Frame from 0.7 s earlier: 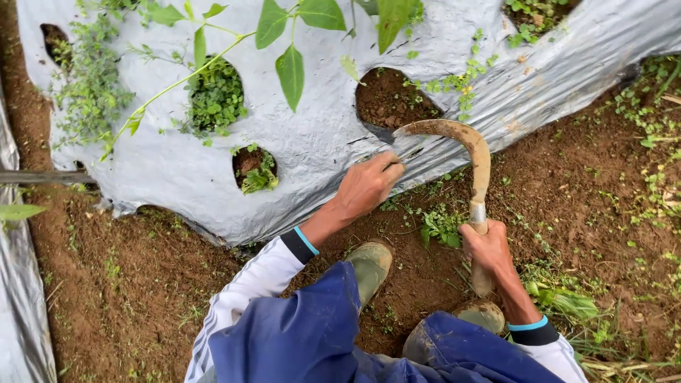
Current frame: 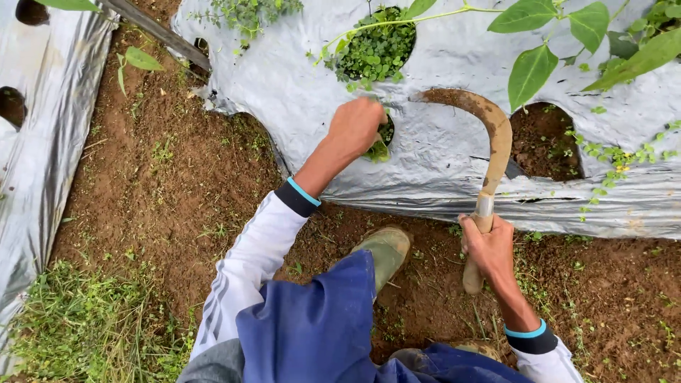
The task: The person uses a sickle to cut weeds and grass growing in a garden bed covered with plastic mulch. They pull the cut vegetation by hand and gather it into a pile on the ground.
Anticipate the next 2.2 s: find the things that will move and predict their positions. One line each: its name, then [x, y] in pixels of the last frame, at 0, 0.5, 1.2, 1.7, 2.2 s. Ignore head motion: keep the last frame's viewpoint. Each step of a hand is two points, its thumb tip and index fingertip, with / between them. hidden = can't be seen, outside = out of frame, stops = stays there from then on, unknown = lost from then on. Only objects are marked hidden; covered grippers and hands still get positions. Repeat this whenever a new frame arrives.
curved rusty sickle with wooden handle: [493, 176] [499, 182] [492, 177] [493, 176] [509, 171]
left hand: [373, 138]/[375, 125] [381, 118]/[385, 114] [371, 98]/[375, 98] [394, 127]/[391, 115] [363, 102]/[366, 93]

